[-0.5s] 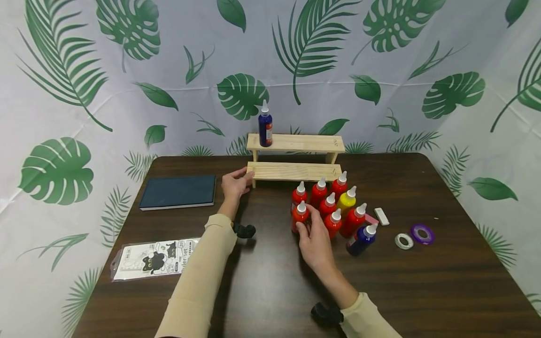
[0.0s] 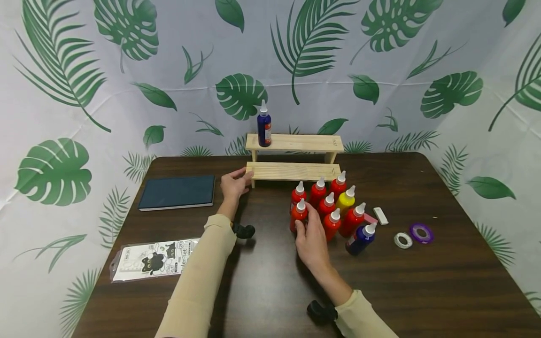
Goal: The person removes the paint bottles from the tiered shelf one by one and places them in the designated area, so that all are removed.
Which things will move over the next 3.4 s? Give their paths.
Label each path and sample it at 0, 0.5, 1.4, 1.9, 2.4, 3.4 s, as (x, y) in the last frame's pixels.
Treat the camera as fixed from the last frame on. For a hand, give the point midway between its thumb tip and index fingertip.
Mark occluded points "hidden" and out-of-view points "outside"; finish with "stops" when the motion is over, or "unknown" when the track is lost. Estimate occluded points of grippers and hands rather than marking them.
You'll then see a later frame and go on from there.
dark blue paint bottle with white nozzle: (265, 128) (265, 128) (265, 128) (264, 126) (265, 129) (301, 211)
right hand: (302, 212) (302, 207) (270, 122) (265, 119) (268, 120) (309, 205)

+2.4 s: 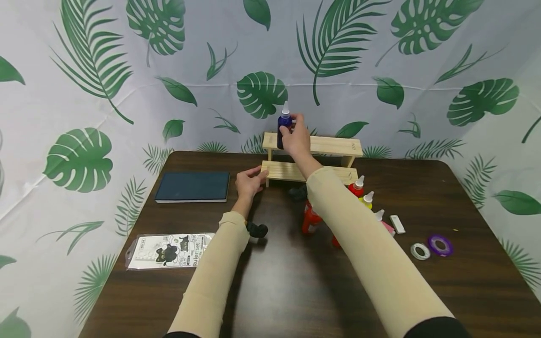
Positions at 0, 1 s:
dark blue paint bottle with white nozzle: (284, 129) (318, 214)
right hand: (289, 120) (329, 208)

